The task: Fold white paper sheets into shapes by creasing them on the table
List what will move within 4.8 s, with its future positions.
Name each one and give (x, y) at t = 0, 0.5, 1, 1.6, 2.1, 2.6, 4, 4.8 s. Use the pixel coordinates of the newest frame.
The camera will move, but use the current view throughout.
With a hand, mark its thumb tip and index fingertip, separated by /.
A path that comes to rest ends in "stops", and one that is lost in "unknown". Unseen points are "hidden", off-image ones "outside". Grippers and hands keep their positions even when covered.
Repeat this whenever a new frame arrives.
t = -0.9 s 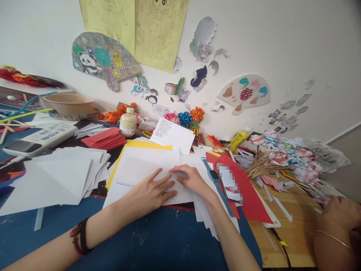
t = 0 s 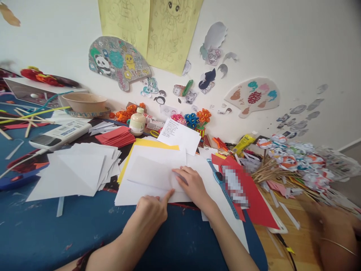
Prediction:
left hand: (154, 200)/(173, 190) (158, 204)/(172, 191) (162, 203)/(176, 189) (151, 201)/(168, 188) (146, 200)/(163, 188) (131, 201)/(154, 186) (93, 205)/(124, 183) (171, 182)/(178, 168)

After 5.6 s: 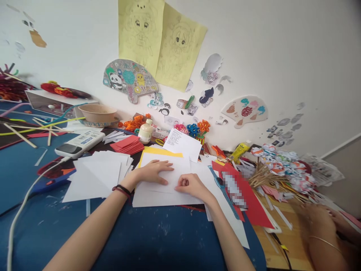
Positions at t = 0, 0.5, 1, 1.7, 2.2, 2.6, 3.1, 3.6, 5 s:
right hand: (175, 190)/(180, 189) (164, 195)/(173, 196) (175, 197)/(184, 199) (188, 199)/(198, 203) (194, 199)/(203, 204) (193, 181)/(195, 190) (179, 170)/(178, 177) (180, 170)/(178, 177) (180, 167)/(178, 174)

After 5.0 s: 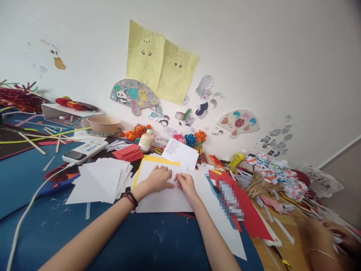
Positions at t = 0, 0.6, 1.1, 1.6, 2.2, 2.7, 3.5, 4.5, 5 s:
white paper sheet: (169, 188) (167, 181) (166, 170) (168, 187) (171, 188) (170, 187) (170, 192) (176, 193) (175, 191)
left hand: (174, 187)/(171, 179) (167, 171)/(162, 171) (153, 152)/(152, 157) (159, 174)/(155, 176) (163, 162)/(161, 164) (161, 172)/(159, 179) (157, 190)/(163, 181) (166, 176)/(165, 180) (173, 166)/(165, 175)
right hand: (177, 174)/(175, 181) (187, 177)/(183, 170) (199, 170)/(188, 162) (193, 187)/(192, 181) (166, 193)/(160, 181) (167, 190)/(162, 188) (171, 186)/(166, 178) (187, 180)/(185, 172) (184, 172)/(180, 176)

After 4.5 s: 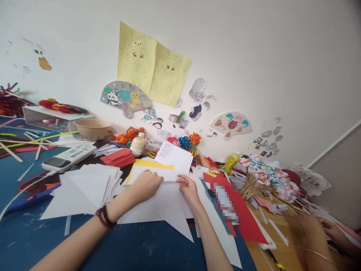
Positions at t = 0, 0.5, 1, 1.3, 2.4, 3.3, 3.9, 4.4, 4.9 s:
white paper sheet: (168, 199) (166, 198) (167, 195) (170, 196) (166, 194) (168, 196) (175, 198) (177, 201) (169, 200)
left hand: (157, 182)/(157, 186) (163, 171)/(156, 181) (161, 176)/(153, 183) (160, 175)/(154, 184) (148, 172)/(140, 177) (148, 173)/(141, 178) (157, 181)/(160, 187) (177, 199)/(183, 188) (157, 198)/(159, 189)
right hand: (180, 185)/(178, 176) (176, 177)/(173, 181) (182, 176)/(177, 173) (183, 179)/(180, 177) (146, 197)/(138, 188) (186, 195)/(180, 186) (188, 195)/(182, 187) (196, 192)/(188, 185) (183, 192)/(178, 184)

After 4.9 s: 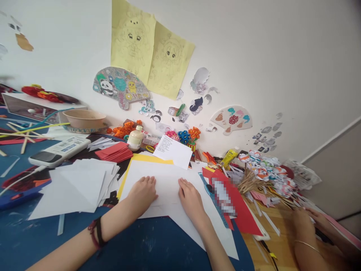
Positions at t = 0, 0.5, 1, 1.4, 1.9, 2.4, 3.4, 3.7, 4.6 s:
white paper sheet: (168, 196) (169, 196) (162, 197) (163, 202) (162, 197) (161, 200) (164, 195) (166, 191) (172, 191)
left hand: (156, 194)/(158, 184) (163, 188)/(160, 181) (160, 181)/(159, 181) (159, 180)/(158, 183) (155, 174)/(153, 177) (155, 174)/(154, 177) (159, 178)/(160, 181) (154, 179)/(154, 183) (163, 192)/(169, 180)
right hand: (182, 188)/(177, 180) (173, 183)/(169, 184) (165, 182)/(162, 184) (171, 185)/(170, 187) (177, 175)/(175, 178) (175, 185)/(175, 186) (172, 176)/(172, 179) (178, 176)/(179, 177) (182, 173)/(181, 176)

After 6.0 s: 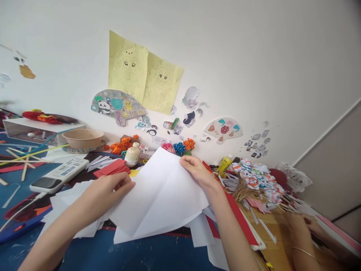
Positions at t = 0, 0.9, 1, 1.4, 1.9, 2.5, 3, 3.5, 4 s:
white paper sheet: (161, 194) (154, 208) (153, 210) (153, 205) (152, 208) (153, 207) (151, 203) (151, 214) (149, 211)
left hand: (135, 179)/(127, 185) (160, 179)/(160, 182) (160, 181)/(159, 187) (158, 184)/(157, 188) (156, 184)/(156, 190) (157, 184)/(157, 189) (158, 181)/(156, 187) (148, 179)/(142, 185) (156, 181)/(155, 184)
right hand: (180, 162)/(179, 169) (162, 178)/(162, 184) (162, 182)/(161, 186) (160, 186)/(160, 191) (159, 187)/(159, 190) (160, 186)/(158, 191) (160, 183)/(159, 188) (164, 180)/(162, 183) (160, 179)/(159, 184)

